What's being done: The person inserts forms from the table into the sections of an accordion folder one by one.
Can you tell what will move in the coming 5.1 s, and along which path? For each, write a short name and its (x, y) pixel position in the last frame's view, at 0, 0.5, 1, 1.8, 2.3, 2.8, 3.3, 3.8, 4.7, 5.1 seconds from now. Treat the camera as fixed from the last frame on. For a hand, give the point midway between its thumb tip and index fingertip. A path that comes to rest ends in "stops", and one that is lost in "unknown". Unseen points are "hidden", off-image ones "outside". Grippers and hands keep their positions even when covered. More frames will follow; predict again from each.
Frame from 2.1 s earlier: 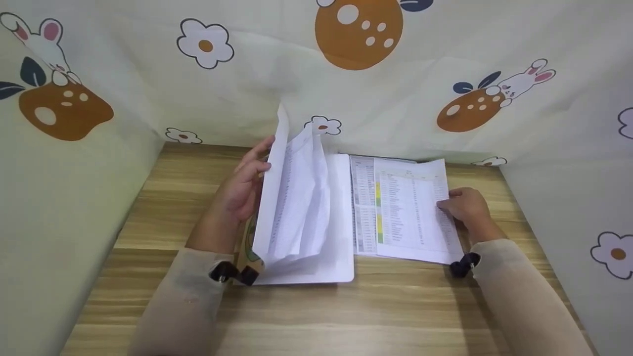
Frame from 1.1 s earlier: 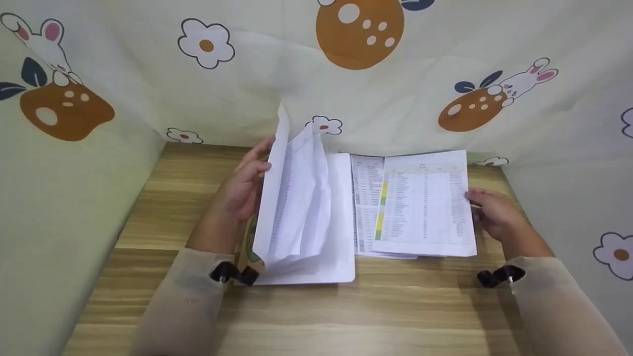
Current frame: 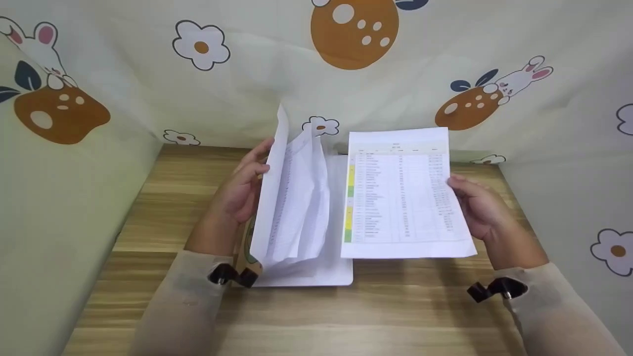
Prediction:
form with yellow and green markings: (404, 194) (389, 193) (371, 200) (356, 206) (347, 206) (338, 209) (338, 209) (338, 209) hidden hidden
right hand: (438, 181) (426, 179) (410, 187) (377, 188) (358, 189) (343, 194) (341, 196) (365, 192) (401, 192) (411, 190)

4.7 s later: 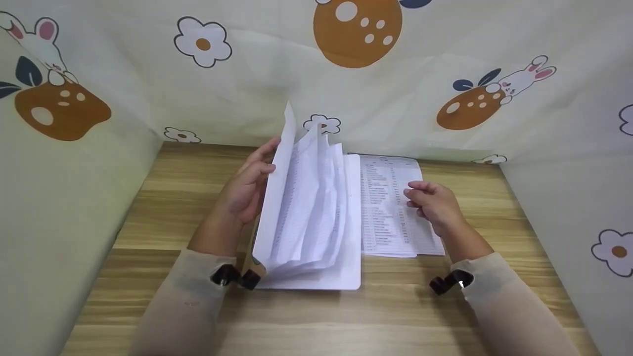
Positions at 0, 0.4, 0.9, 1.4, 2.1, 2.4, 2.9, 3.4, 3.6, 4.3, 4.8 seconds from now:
black-and-white printed form: (394, 205) (394, 205) (394, 205) (393, 205) (394, 205) (395, 205) (397, 206) (401, 203) (406, 201) (417, 199) (412, 198)
right hand: (402, 192) (412, 189) (419, 191) (414, 196) (416, 198) (416, 198) (425, 196) (430, 197) (434, 195) (449, 194) (446, 194)

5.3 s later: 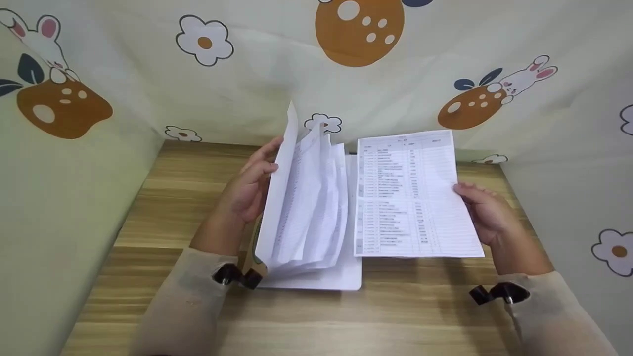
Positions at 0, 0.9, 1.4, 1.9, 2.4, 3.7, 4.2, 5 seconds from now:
black-and-white printed form: (412, 195) (399, 199) (387, 204) (378, 203) (373, 208) (349, 210) stops
right hand: (447, 190) (436, 193) (423, 198) (413, 198) (403, 199) (355, 198) (348, 199) (374, 192)

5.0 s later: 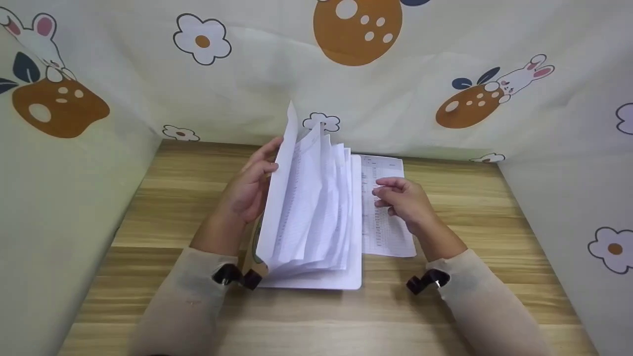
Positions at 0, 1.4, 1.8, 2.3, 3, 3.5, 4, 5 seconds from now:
black-and-white printed form: (384, 206) (384, 206) (384, 206) (385, 206) (386, 206) (390, 205) (396, 205) (428, 202)
right hand: (372, 191) (391, 191) (391, 193) (394, 193) (400, 191) (409, 196) (425, 199) (463, 196)

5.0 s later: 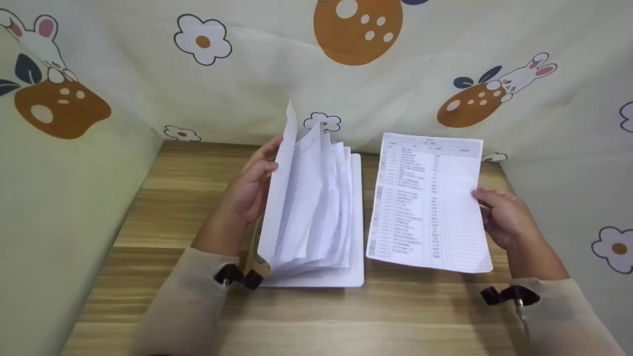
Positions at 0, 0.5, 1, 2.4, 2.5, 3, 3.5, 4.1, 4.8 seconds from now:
black-and-white printed form: (429, 202) (414, 206) (401, 209) (370, 212) (367, 212) (356, 211) (351, 212) (351, 212) hidden
right hand: (464, 195) (453, 196) (440, 200) (384, 198) (378, 198) (359, 195) (351, 193) (353, 192) (387, 189)

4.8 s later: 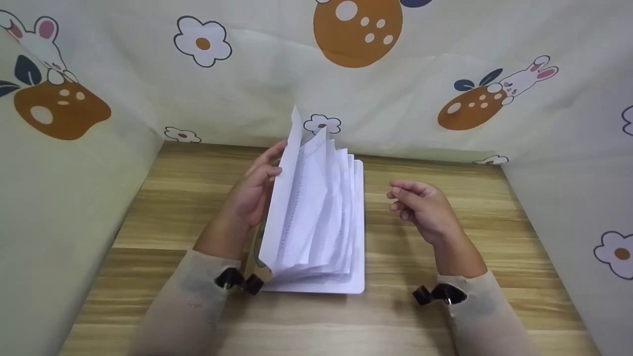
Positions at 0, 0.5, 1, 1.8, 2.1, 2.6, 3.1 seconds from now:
left hand: (281, 159) (291, 165) (306, 177) (328, 201) (330, 202) (337, 208) (341, 216)

